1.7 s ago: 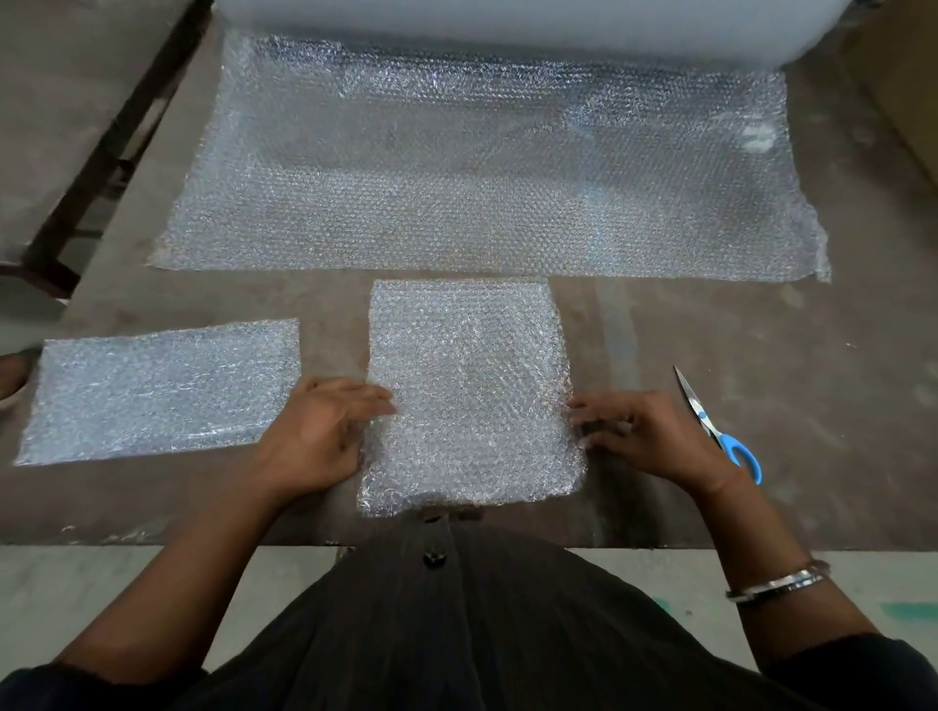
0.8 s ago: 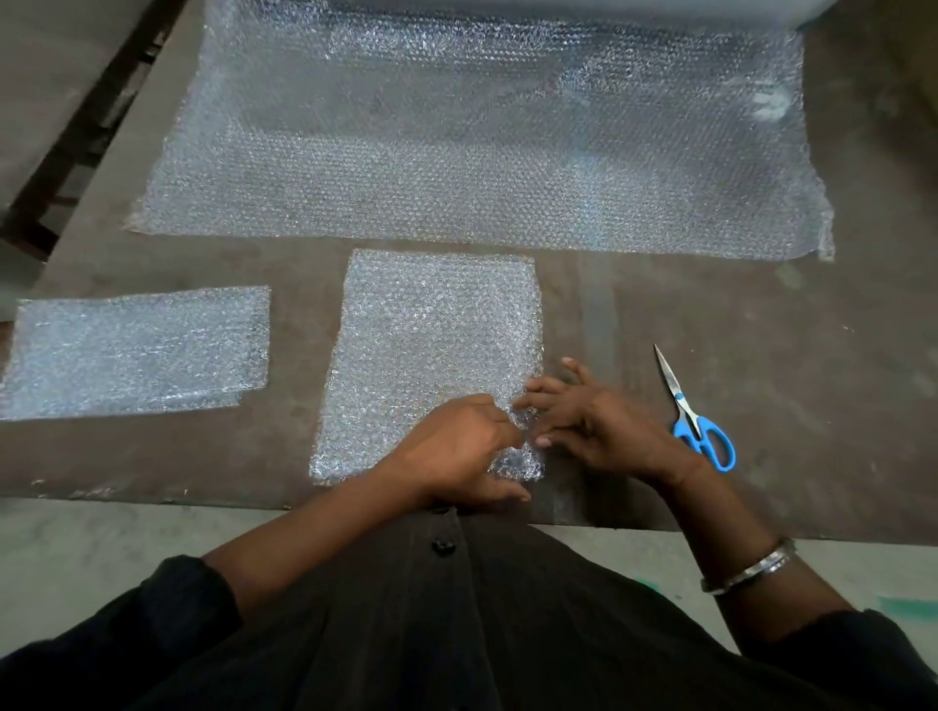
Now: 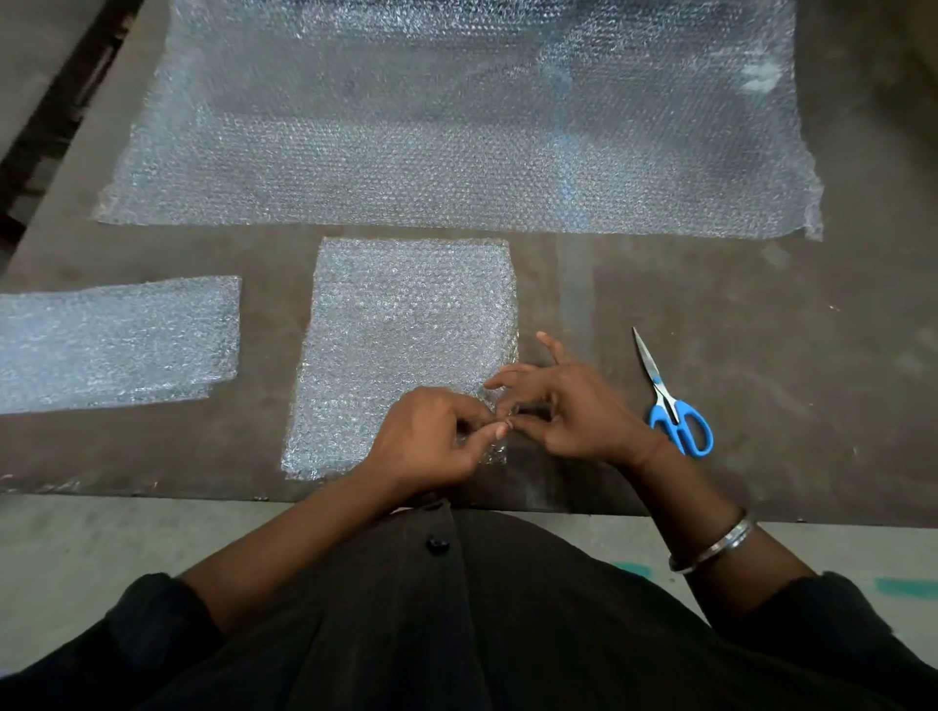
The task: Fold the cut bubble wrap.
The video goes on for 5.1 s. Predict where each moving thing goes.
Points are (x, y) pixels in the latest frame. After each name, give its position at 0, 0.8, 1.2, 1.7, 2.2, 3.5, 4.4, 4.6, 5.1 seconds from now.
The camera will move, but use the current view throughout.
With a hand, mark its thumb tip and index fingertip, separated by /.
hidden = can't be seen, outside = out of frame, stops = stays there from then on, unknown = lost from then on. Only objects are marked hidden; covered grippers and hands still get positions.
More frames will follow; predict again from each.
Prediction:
cut bubble wrap sheet: (406, 349) (407, 344) (407, 343) (408, 344) (408, 340) (411, 346) (430, 330) (436, 320) (440, 312)
left hand: (502, 426)/(490, 433) (489, 422)/(478, 428) (480, 416)/(474, 419) (476, 417)/(475, 424) (466, 409)/(471, 417) (446, 404)/(431, 399) (371, 415)/(399, 398) (354, 415)/(364, 392) (351, 417)/(352, 352)
right hand: (506, 422)/(502, 415) (495, 425)/(493, 418) (500, 436)/(502, 417) (495, 435)/(499, 411) (505, 458)/(503, 456) (495, 401)/(510, 382) (465, 446)/(474, 356) (466, 448)/(483, 346) (460, 451)/(494, 330)

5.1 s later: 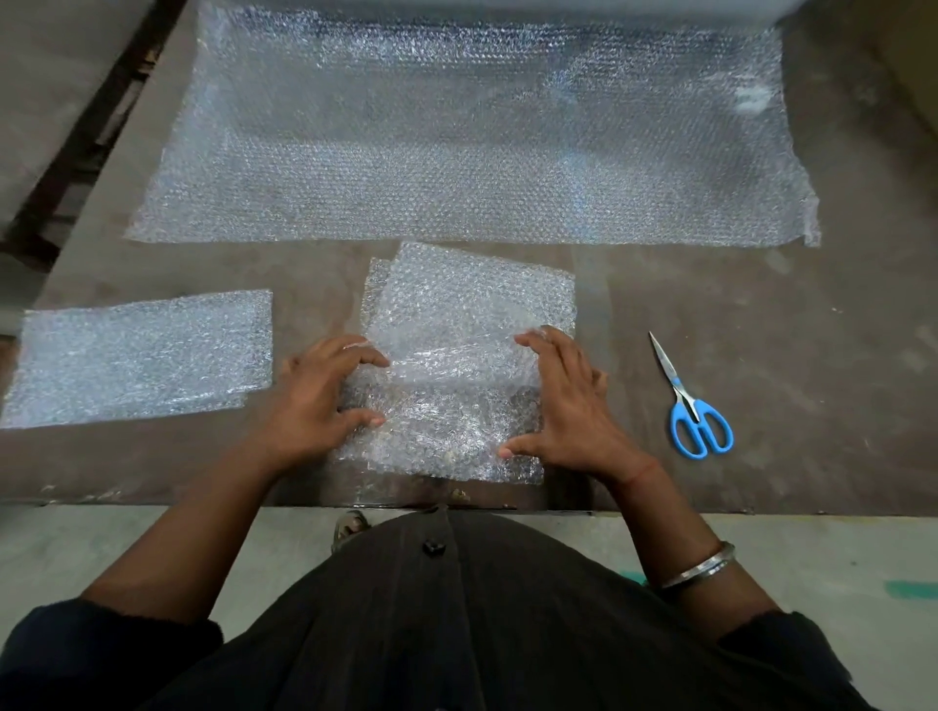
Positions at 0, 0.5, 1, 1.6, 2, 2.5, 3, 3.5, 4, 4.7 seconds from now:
cut bubble wrap sheet: (469, 320) (438, 329) (449, 307) (427, 315) (428, 308) (431, 310) (429, 309) (429, 313) (421, 304) (422, 205)
left hand: (384, 423)/(386, 360) (371, 413)/(357, 358) (375, 396)/(371, 303) (367, 427)/(355, 290) (362, 413)/(360, 281) (363, 412)/(356, 278) (418, 347)/(392, 273) (383, 366)/(387, 319) (366, 342)/(370, 342) (340, 323)/(376, 225)
right hand: (492, 453)/(521, 335) (490, 409)/(507, 336) (489, 417)/(521, 302) (488, 392)/(513, 296) (482, 392)/(508, 294) (480, 392)/(531, 276) (453, 320)/(485, 271) (487, 368)/(489, 335) (481, 351)/(459, 354) (483, 341)/(498, 218)

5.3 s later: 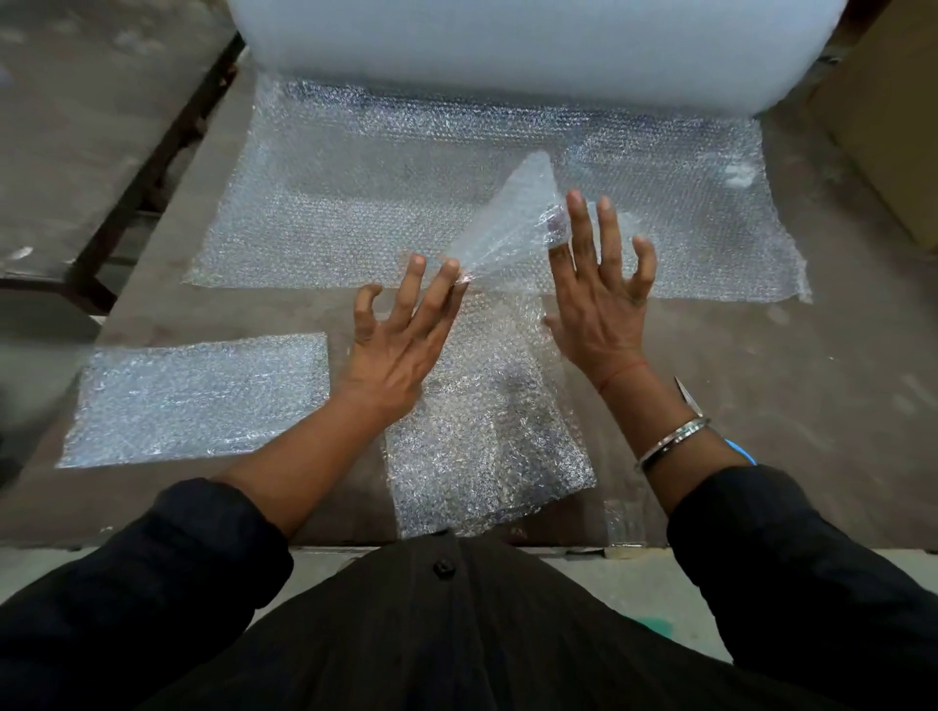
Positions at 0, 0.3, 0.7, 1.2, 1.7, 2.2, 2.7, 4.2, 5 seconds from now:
cut bubble wrap sheet: (506, 232) (481, 237) (341, 283) (211, 284) (208, 366) (213, 386) (201, 391) stops
left hand: (403, 371)/(444, 272) (433, 309)/(414, 233) (210, 264)/(231, 262) (37, 287)/(83, 256) (55, 442)/(96, 397) (170, 461)/(145, 390) (324, 445)/(310, 367) (423, 495)/(428, 447) (438, 433)/(424, 417)
right hand: (572, 302)/(566, 215) (562, 233)/(538, 219) (425, 275)/(419, 231) (288, 260)/(260, 247) (307, 411)/(268, 383) (222, 470)/(242, 392) (418, 402)/(422, 363) (577, 436)/(564, 432) (570, 441)/(574, 412)

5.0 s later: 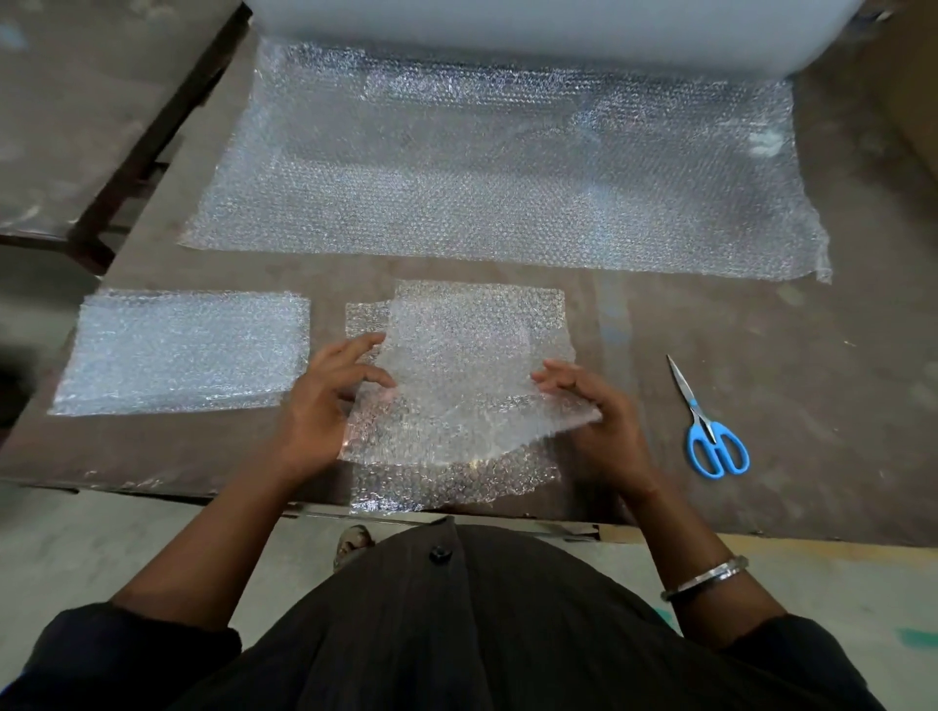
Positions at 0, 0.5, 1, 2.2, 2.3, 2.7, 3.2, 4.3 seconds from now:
cut bubble wrap sheet: (469, 374) (472, 418) (478, 381) (470, 373) (467, 371) (472, 371) (476, 371) (477, 364)
left hand: (398, 396)/(392, 382) (400, 459)/(390, 449) (394, 376)/(389, 400) (429, 368)/(405, 333) (458, 376)/(441, 327) (465, 393)/(437, 328) (477, 409)/(457, 332) (447, 399)/(460, 339)
right hand: (545, 414)/(550, 384) (550, 443)/(551, 419) (562, 402)/(553, 392) (524, 368)/(543, 338) (481, 374)/(496, 329) (495, 369)/(524, 322) (524, 428)/(531, 401) (547, 406)/(531, 364)

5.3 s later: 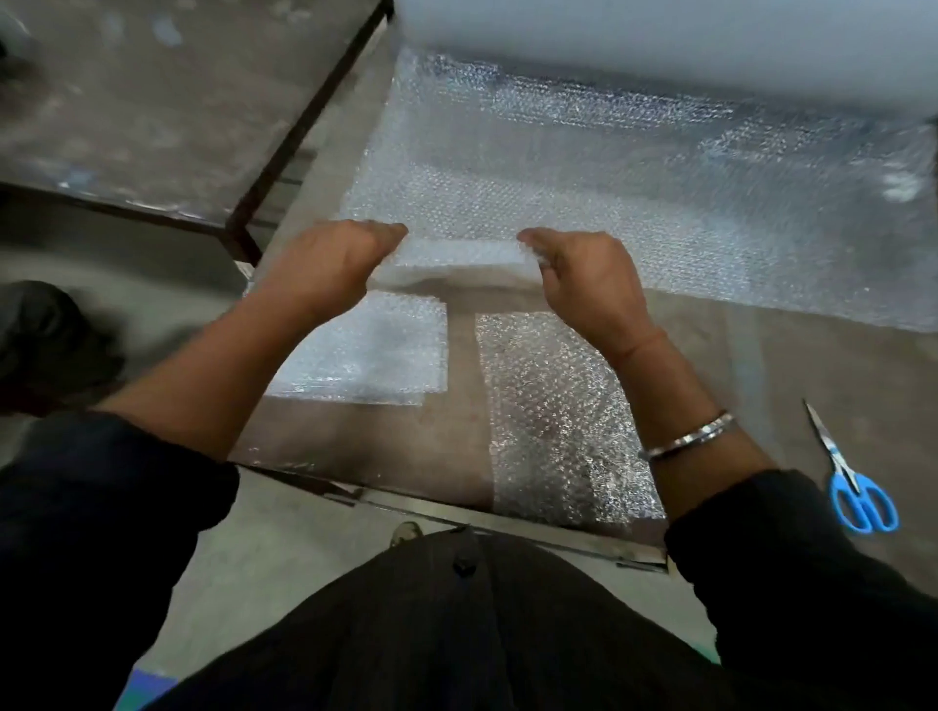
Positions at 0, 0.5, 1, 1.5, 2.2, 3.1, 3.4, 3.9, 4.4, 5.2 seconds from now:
cut bubble wrap sheet: (459, 258) (342, 287) (336, 339) (320, 337) (337, 347) stops
cut bubble wrap sheet: (564, 418) (564, 418) (564, 418) (564, 418) (580, 414) (598, 396) (581, 381) (584, 379) stops
left hand: (344, 254)/(399, 215) (215, 328)/(264, 281) (302, 384)/(291, 309) (393, 368)/(358, 288) (541, 520)/(554, 452) (520, 403)/(529, 380) (507, 352)/(494, 324) (538, 345)/(506, 297) (584, 398)/(557, 335) (577, 423)/(571, 351)
right hand: (548, 259)/(522, 235) (435, 335)/(394, 302) (347, 400)/(367, 333) (418, 375)/(453, 321) (630, 538)/(656, 463) (674, 422)/(677, 412) (652, 372)/(671, 351) (648, 374)/(682, 348) (593, 385)/(615, 342) (615, 414)/(615, 413)

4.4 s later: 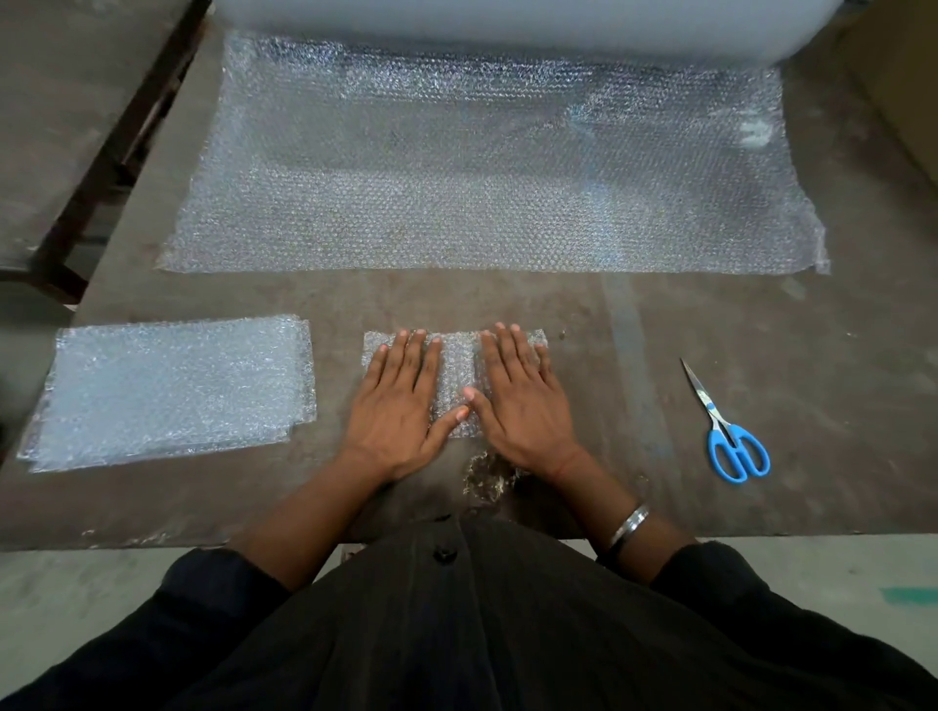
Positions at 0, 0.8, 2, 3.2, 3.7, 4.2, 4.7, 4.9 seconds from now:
cut bubble wrap sheet: (457, 381) (457, 376) (164, 317) (180, 382) (177, 369) (212, 377) (454, 328) (645, 335)
stack of folded bubble wrap: (176, 396) (176, 396) (176, 396) (264, 385) (259, 367) (283, 370) (452, 329) (592, 339)
left hand: (462, 401)/(430, 337) (459, 428)/(445, 353) (15, 367)/(71, 320) (148, 468)/(120, 360) (141, 450)/(132, 366) (119, 462)/(152, 393) (351, 357)/(407, 320) (528, 338)/(588, 310)
right hand: (472, 385)/(493, 333) (495, 412)/(496, 411) (263, 337)/(207, 316) (203, 462)/(209, 386) (213, 423)/(202, 400) (272, 414)/(236, 396) (515, 412)/(485, 372) (695, 403)/(668, 381)

